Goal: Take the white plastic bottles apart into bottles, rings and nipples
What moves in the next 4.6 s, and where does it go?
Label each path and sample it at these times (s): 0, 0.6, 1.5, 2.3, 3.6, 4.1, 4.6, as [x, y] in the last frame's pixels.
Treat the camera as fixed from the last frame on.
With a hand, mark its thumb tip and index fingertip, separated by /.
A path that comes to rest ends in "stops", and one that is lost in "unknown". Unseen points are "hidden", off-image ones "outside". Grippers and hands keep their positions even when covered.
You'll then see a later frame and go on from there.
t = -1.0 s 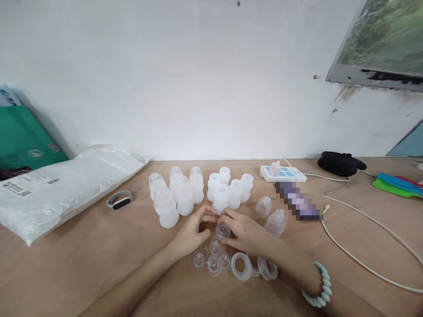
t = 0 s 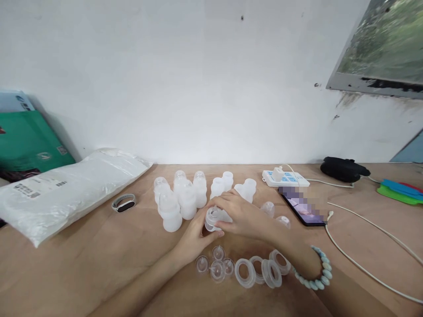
left hand: [223, 230]/[220, 207] [223, 230]/[220, 204] [225, 234]/[222, 215] [225, 233]/[222, 210] [226, 236]/[223, 211] [226, 238]/[225, 214] [226, 237]/[227, 217]
right hand: [219, 222]/[209, 212] [221, 217]/[212, 203] [221, 207]/[217, 184] [222, 218]/[210, 205] [217, 227]/[208, 204] [215, 228]/[212, 215] [208, 226]/[215, 215]

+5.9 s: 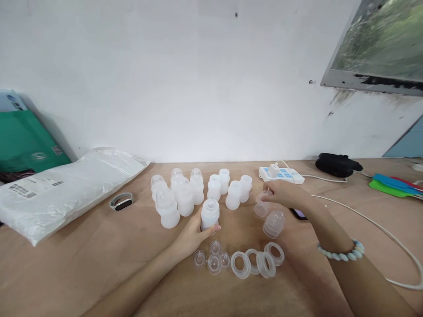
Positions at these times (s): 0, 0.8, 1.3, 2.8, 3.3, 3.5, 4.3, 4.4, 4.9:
white plastic bottle: [210, 218] [209, 219] [210, 220] [200, 199] stops
screw ring with nipple: [211, 207] [211, 208] [210, 209] [200, 186] stops
clear dome cap: [263, 199] [210, 203] [211, 205] [200, 180] stops
translucent screw ring: [241, 265] [241, 265] [241, 265] [241, 265] [240, 263] [240, 245] [217, 234] [217, 233] [220, 239]
clear silicone nipple: [215, 247] [215, 247] [215, 247] [215, 247] [215, 247] [215, 249] [217, 234] [217, 233] [220, 238]
left hand: [220, 225]/[218, 217] [220, 225]/[219, 207] [220, 226]/[218, 206] [215, 227]/[220, 230] [209, 250]/[225, 248] [217, 257]/[225, 248] [218, 244]/[222, 213] [221, 246]/[223, 220] [226, 253]/[220, 238]
right hand: [264, 197]/[266, 196] [220, 200]/[212, 204] [218, 204]/[209, 206] [233, 193]/[227, 193] [244, 279]/[240, 259] [244, 256]/[239, 243] [218, 243]/[216, 223] [220, 237]/[217, 225] [221, 232]/[221, 236]

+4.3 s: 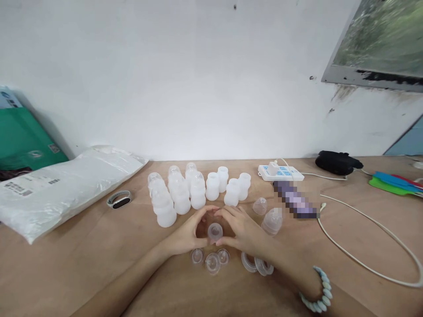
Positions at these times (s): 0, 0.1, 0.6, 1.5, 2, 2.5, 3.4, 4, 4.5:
translucent screw ring: [215, 232] [215, 231] [218, 237] [217, 238] [224, 177] [217, 181] [216, 209] [217, 209] [221, 216]
clear silicone nipple: [215, 232] [215, 231] [218, 236] [217, 236] [224, 173] [217, 176] [218, 202] [218, 203] [221, 210]
white plastic bottle: [212, 186] [212, 186] [212, 186] [212, 186] [212, 186] [214, 193] [214, 223] [215, 224] [219, 231]
left hand: [215, 242]/[220, 211] [218, 244]/[221, 218] [224, 251]/[218, 236] [222, 256]/[221, 224] [220, 247]/[220, 206] [219, 236]/[218, 213] [220, 233]/[220, 215] [220, 233]/[220, 208] [224, 241]/[226, 224]
right hand: [216, 241]/[214, 221] [217, 235]/[215, 223] [219, 230]/[219, 234] [219, 239]/[213, 236] [224, 185]/[219, 172] [220, 185]/[213, 178] [213, 219]/[215, 192] [238, 193]/[236, 189] [213, 223]/[222, 214]

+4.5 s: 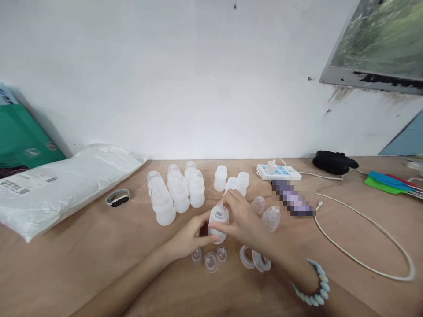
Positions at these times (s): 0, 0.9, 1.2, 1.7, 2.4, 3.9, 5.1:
translucent screw ring: [219, 214] [219, 209] [219, 209] [218, 212] [219, 211] [217, 203] [191, 199]
clear silicone nipple: [220, 209] [221, 203] [220, 203] [220, 206] [220, 204] [218, 196] [191, 192]
white plastic bottle: [217, 229] [218, 224] [217, 225] [217, 225] [217, 225] [216, 216] [192, 211]
clear dome cap: [258, 205] [258, 205] [259, 196] [222, 206] [220, 205] [218, 197] [191, 192]
left hand: [223, 239]/[225, 222] [222, 233]/[224, 215] [222, 234]/[223, 214] [224, 233]/[226, 214] [222, 234]/[225, 214] [215, 227]/[219, 209] [218, 229]/[224, 232]
right hand: [211, 221]/[220, 212] [260, 191]/[265, 194] [254, 193]/[266, 198] [222, 212]/[222, 209] [218, 212]/[221, 211] [217, 214]/[221, 208] [220, 205]/[214, 204]

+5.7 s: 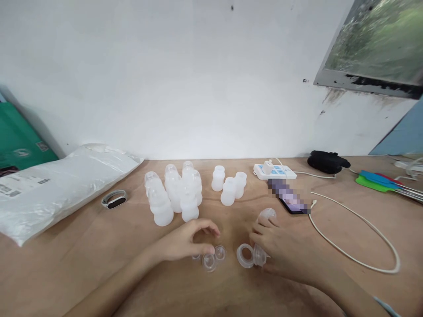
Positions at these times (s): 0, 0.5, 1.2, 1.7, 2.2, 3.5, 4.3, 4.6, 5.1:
translucent screw ring: [259, 255] [244, 224] [221, 231] [221, 231] [221, 233] [236, 184] [220, 208] [221, 211] [222, 213]
clear silicone nipple: [196, 255] [198, 247] [221, 231] [221, 231] [221, 231] [237, 179] [222, 203] [222, 207] [224, 208]
white plastic bottle: [229, 191] [229, 191] [229, 191] [229, 191] [229, 191] [229, 191] [217, 223] [218, 225] [219, 227]
left hand: [215, 252]/[220, 238] [193, 250]/[198, 252] [221, 244]/[221, 220] [222, 241]/[222, 230] [221, 243]/[217, 237] [216, 238]/[221, 219] [222, 237]/[217, 210] [223, 238]/[222, 222] [223, 241]/[223, 224]
right hand: [264, 259]/[259, 254] [253, 233]/[239, 222] [225, 240]/[217, 230] [226, 228]/[222, 232] [229, 228]/[222, 234] [236, 191]/[236, 180] [225, 212]/[220, 205] [224, 218]/[218, 208] [225, 219]/[220, 207]

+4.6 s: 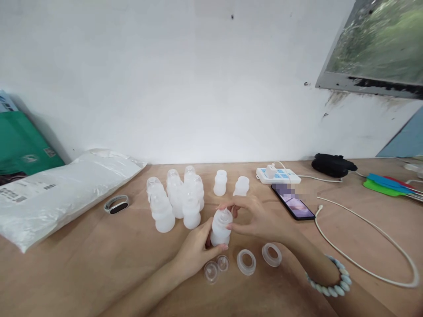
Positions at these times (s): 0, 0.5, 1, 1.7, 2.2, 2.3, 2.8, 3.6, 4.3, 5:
translucent screw ring: [223, 217] [224, 219] [224, 219] [223, 220] [223, 220] [224, 221] [223, 222] [218, 229] [220, 220] [220, 222]
clear silicone nipple: [225, 213] [226, 214] [225, 212] [224, 214] [224, 215] [225, 215] [224, 217] [218, 227] [220, 214] [221, 215]
clear dome cap: [272, 224] [272, 224] [272, 224] [272, 224] [272, 224] [272, 224] [272, 224] [272, 224] [270, 224] [235, 199]
left hand: [226, 245]/[224, 229] [226, 248]/[225, 230] [226, 247]/[223, 235] [226, 248]/[222, 235] [226, 247]/[224, 233] [226, 248]/[224, 235] [226, 248]/[224, 235] [222, 245]/[217, 244] [223, 248]/[219, 238] [224, 247]/[221, 236]
right hand: [226, 225]/[220, 214] [228, 226]/[222, 213] [225, 233]/[222, 202] [245, 197]/[242, 195] [222, 235]/[216, 203] [224, 231]/[219, 201] [213, 231]/[217, 217] [206, 241]/[216, 226] [263, 218]/[267, 217] [230, 210]/[224, 191]

